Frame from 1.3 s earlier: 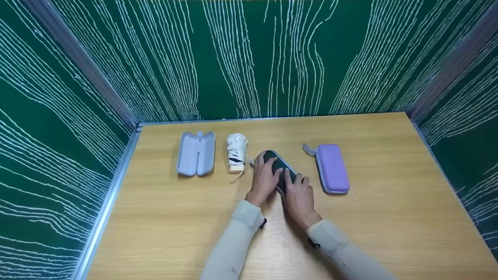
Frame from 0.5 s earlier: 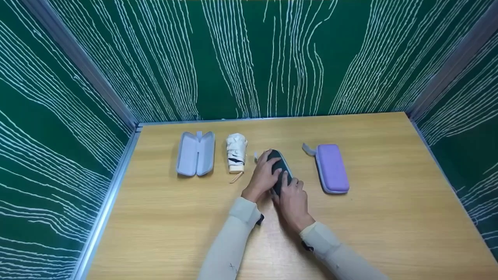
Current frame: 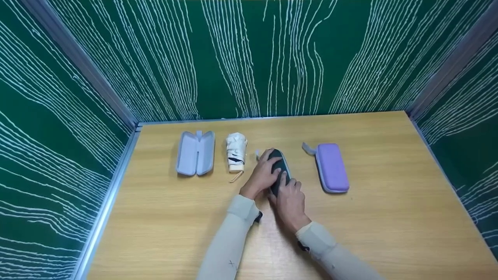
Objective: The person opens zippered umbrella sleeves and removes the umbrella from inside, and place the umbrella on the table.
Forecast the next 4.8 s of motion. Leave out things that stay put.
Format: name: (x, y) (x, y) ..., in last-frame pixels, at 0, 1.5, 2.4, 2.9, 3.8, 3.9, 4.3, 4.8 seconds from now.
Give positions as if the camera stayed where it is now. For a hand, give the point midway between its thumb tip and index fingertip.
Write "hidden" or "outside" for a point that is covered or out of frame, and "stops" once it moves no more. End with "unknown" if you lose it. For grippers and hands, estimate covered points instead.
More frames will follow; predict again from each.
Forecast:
left hand: (291, 161) (291, 162) (289, 175) (288, 176) (281, 174) (281, 174) (280, 174) (284, 174)
right hand: (286, 181) (291, 185) (295, 189) (295, 187) (291, 182) stops

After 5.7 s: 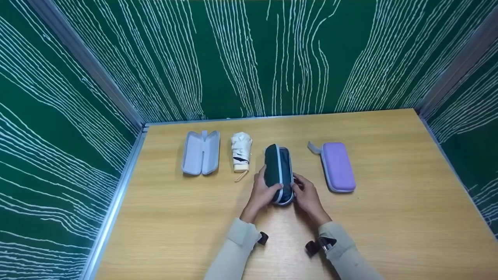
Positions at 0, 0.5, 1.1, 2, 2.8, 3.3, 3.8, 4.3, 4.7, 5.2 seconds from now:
dark green zippered umbrella case: (279, 174) (281, 173) (280, 171) (281, 168) stops
dark teal folded umbrella: (286, 174) (287, 174) (287, 172) (289, 168) (290, 166) (287, 165) (289, 166) stops
right hand: (302, 176) (306, 176) (307, 175) (310, 168) (312, 165) (303, 164) (295, 168) (296, 165) stops

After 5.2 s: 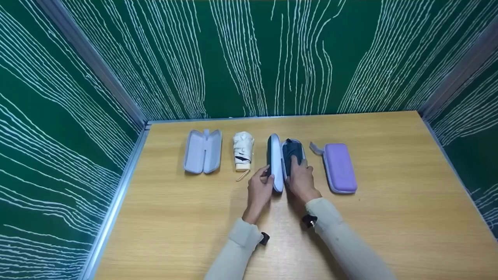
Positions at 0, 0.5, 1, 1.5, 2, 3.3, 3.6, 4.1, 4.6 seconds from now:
dark green zippered umbrella case: (285, 164) (285, 163) (285, 164) (285, 166) (281, 164) (275, 154) stops
dark teal folded umbrella: (293, 165) (294, 164) (295, 164) (301, 159) (312, 156) (307, 156) (306, 156) stops
left hand: (281, 169) (282, 169) (284, 169) (281, 170) (278, 168) (272, 157) stops
right hand: (301, 164) (304, 162) (307, 161) (314, 155) (324, 152) (318, 154) (315, 153) (313, 151) (311, 150)

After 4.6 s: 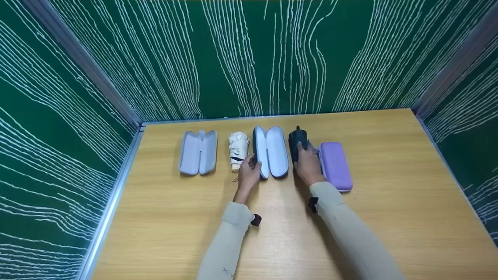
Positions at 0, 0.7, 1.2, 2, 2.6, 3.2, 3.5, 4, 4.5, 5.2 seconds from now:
left hand: (267, 157) (267, 156) (272, 161) (300, 174) (325, 184) (339, 189) (344, 188) (349, 186) (352, 190) (351, 191)
right hand: (307, 149) (306, 149) (306, 149) (310, 148) (330, 147) (347, 146) (349, 147) (351, 145) (349, 141) (346, 142)

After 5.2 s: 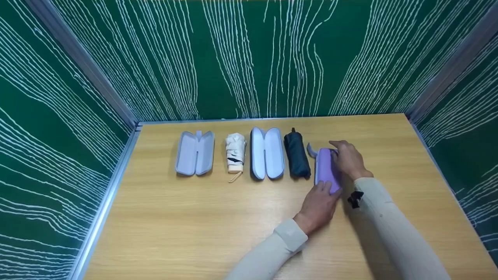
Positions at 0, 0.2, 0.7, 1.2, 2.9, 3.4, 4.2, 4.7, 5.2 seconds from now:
left hand: (346, 194) (345, 193) (342, 191) (342, 191) (338, 190) stops

